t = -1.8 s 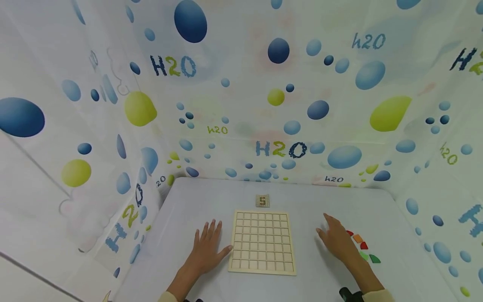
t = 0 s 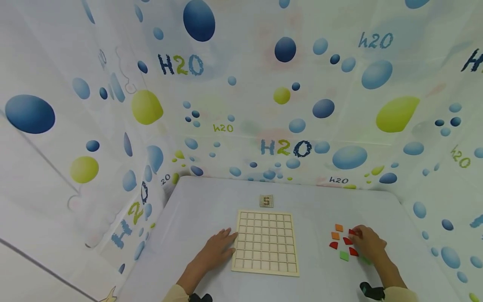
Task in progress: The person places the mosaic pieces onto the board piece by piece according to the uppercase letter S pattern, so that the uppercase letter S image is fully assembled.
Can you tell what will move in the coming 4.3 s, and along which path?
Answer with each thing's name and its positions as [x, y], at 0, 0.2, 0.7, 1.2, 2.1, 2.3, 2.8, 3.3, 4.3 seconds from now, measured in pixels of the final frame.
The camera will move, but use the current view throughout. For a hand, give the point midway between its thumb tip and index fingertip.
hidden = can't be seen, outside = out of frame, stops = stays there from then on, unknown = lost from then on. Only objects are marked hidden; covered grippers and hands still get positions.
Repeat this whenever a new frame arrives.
red quarter-circle mosaic piece: [352, 232] [349, 227] [309, 220] [280, 222] [273, 223] stops
right hand: [346, 234] [341, 230] [302, 222] [273, 222] [266, 226] [270, 225] [320, 221] [332, 228] [332, 226]

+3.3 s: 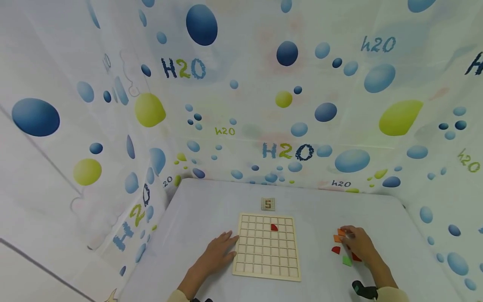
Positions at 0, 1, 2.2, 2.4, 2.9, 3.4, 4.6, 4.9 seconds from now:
orange square mosaic piece: [341, 232] [342, 231] [281, 222] [273, 223] [267, 228] stops
right hand: [335, 233] [335, 231] [274, 222] [265, 224] [259, 230] [261, 229] [344, 250] [340, 245]

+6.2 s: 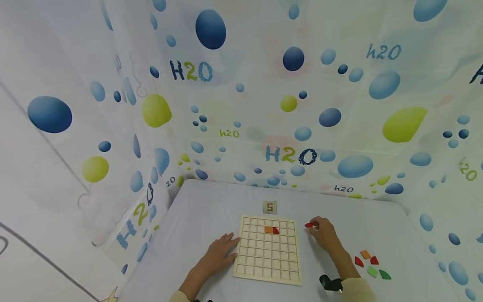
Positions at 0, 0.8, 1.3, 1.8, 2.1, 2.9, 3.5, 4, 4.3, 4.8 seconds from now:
red quarter-circle mosaic piece: [309, 225] [264, 225] [261, 229] stops
orange square mosaic piece: [337, 244] [337, 244] [337, 244] [337, 244] [337, 244] [337, 244] [337, 243] [337, 244] [336, 243] [325, 239]
right hand: [305, 227] [259, 226] [255, 229] [255, 231] [255, 230] [303, 228] [330, 244] [330, 243] [330, 243] [318, 239]

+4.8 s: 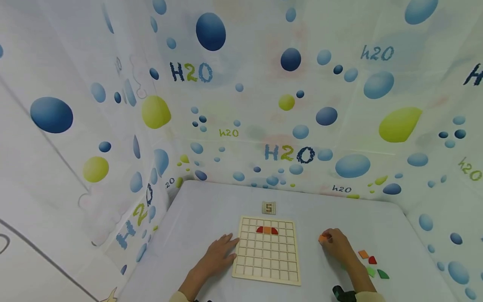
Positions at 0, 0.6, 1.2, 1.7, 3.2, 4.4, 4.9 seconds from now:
orange square mosaic piece: [323, 238] [285, 231] [264, 232] [259, 236] stops
red quarter-circle mosaic piece: [336, 255] [336, 255] [336, 255] [336, 255] [336, 255] [333, 247] [319, 242]
right hand: [316, 239] [278, 230] [257, 233] [252, 236] [276, 238] [327, 250] [311, 245]

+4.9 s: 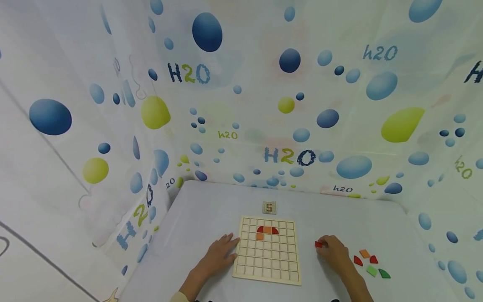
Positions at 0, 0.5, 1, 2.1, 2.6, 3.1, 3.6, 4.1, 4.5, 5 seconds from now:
red quarter-circle mosaic piece: [319, 244] [277, 240] [260, 244] stops
light green square mosaic piece: [347, 267] [347, 267] [347, 267] [347, 267] [347, 267] [347, 266] [347, 265] [345, 264] [340, 262] [316, 246]
right hand: [311, 246] [270, 243] [253, 247] [253, 244] [268, 242] [323, 248] [341, 265] [338, 265] [331, 262] [308, 247]

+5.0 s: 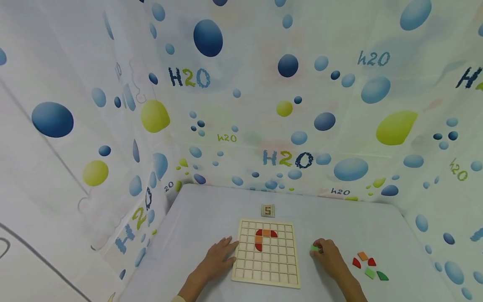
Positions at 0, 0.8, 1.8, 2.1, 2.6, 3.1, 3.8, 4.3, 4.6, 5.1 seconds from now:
light green square mosaic piece: [315, 248] [270, 246] [266, 247] stops
red quarter-circle mosaic piece: [356, 263] [356, 263] [356, 263] [356, 263] [356, 263] [353, 262] [350, 259] [345, 260] [343, 259] [341, 258]
right hand: [306, 250] [263, 249] [260, 251] [264, 251] [299, 244] [344, 258] [342, 262] [337, 260] [336, 260] [332, 259]

